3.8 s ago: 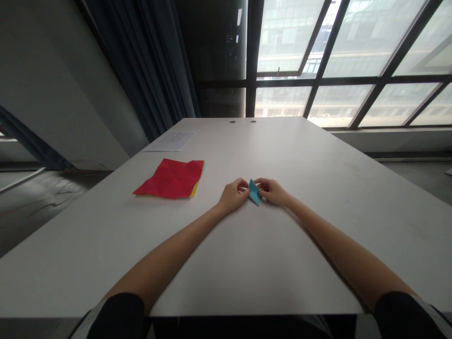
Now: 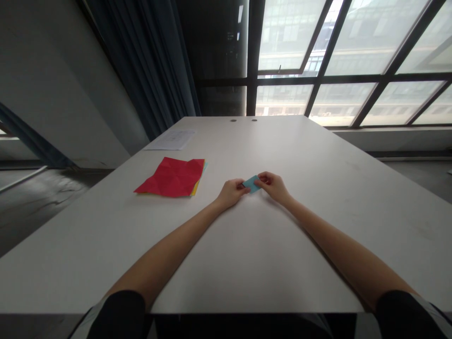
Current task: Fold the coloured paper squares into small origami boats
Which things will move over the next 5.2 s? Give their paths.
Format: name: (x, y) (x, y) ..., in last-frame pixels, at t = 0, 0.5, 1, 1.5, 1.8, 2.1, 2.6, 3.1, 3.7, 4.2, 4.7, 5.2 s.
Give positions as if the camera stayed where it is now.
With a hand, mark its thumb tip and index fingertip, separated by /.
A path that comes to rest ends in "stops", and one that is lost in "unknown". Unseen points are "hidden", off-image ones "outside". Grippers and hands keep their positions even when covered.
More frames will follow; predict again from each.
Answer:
left hand: (251, 190)/(249, 191) (250, 182)/(250, 183) (247, 180)/(246, 180) (247, 184)/(250, 181) (247, 185)/(248, 184) (249, 183)/(249, 184) (249, 184)/(248, 184) (248, 179)/(248, 172) (247, 180)/(250, 175) (251, 186)/(250, 176) (249, 183)/(249, 178) (245, 178)/(248, 177)
right hand: (254, 182)/(256, 180) (254, 182)/(253, 182) (256, 180)/(255, 180) (256, 183)/(256, 183) (258, 186)/(255, 184) (257, 189)/(250, 185) (258, 189)/(251, 187) (257, 177)/(254, 174) (255, 185)/(255, 182) (254, 185)/(254, 185) (251, 187)/(251, 189) (251, 188)/(250, 183)

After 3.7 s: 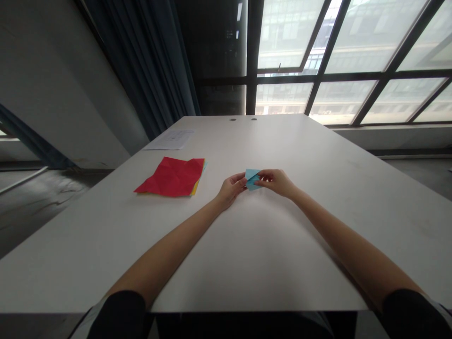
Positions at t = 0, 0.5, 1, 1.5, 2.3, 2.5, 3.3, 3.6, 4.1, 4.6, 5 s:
left hand: (247, 179)/(249, 174) (251, 185)/(250, 175) (249, 182)/(249, 177) (245, 177)/(248, 176) (250, 181)/(251, 179) (247, 178)/(249, 178) (249, 180)/(254, 178) (247, 178)/(251, 181) (248, 178)/(250, 180) (248, 180)/(246, 179) (256, 189)/(253, 187)

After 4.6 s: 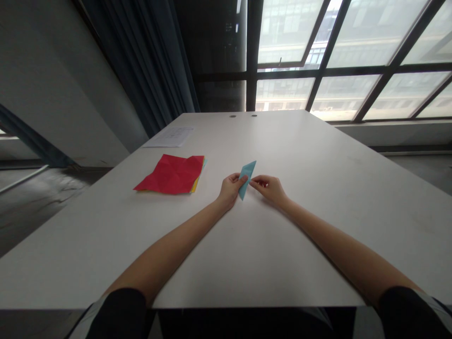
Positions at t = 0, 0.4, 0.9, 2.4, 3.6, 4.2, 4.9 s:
light blue origami paper boat: (246, 178) (252, 185) (254, 182) (250, 179) (253, 171) (253, 176) (252, 187)
left hand: (249, 177)/(246, 176) (257, 186)/(253, 184) (254, 182)/(252, 182) (249, 174)/(246, 178) (242, 171)/(239, 172) (246, 176)/(242, 174) (244, 182)/(247, 180)
right hand: (250, 182)/(251, 185) (255, 176)/(255, 174) (255, 176)/(253, 172) (253, 176)/(251, 173) (258, 179)/(259, 181) (259, 182)/(262, 184) (262, 182)/(261, 182)

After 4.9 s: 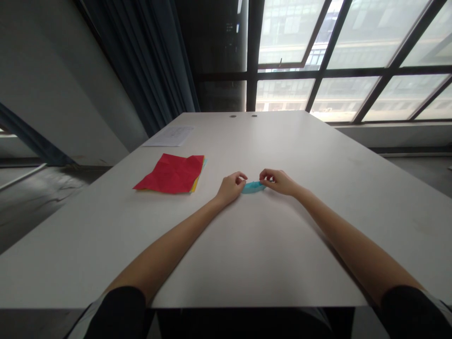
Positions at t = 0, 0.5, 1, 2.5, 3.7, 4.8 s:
left hand: (245, 182)/(247, 180) (247, 188)/(249, 186) (250, 192)/(252, 187) (253, 196)/(251, 186) (252, 182)/(250, 176) (238, 181)/(232, 170)
right hand: (263, 182)/(261, 182) (264, 188)/(256, 185) (264, 194)/(256, 186) (257, 190)/(257, 191) (268, 166)/(265, 167) (273, 178)/(275, 168)

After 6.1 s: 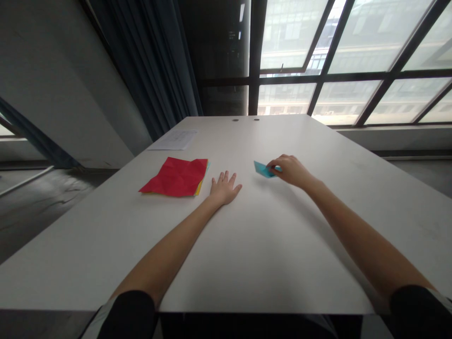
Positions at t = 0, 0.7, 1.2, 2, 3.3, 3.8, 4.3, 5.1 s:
light blue origami paper boat: (266, 170) (306, 164) (307, 165) (307, 165) (306, 169) (311, 164) (313, 164) (320, 163)
right hand: (271, 169)/(266, 170) (311, 161)/(306, 162) (313, 162)/(310, 162) (313, 164)/(309, 163) (308, 171)/(307, 170) (316, 166)/(312, 165) (317, 166)/(312, 166) (288, 167)/(286, 162)

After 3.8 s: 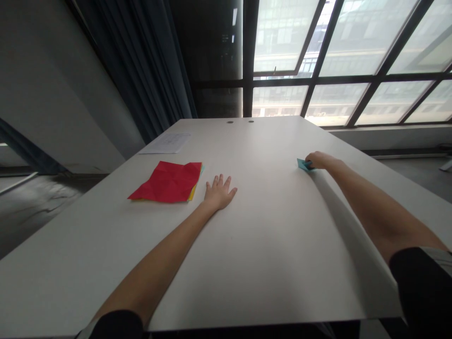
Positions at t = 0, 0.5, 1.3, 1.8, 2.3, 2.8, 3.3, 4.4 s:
red paper square: (170, 182) (170, 182) (170, 182) (170, 182) (167, 181) (164, 180) (164, 179) (245, 190)
right hand: (310, 168)/(306, 167) (311, 167)/(307, 167) (282, 169)/(280, 164) (268, 190)/(265, 179) stops

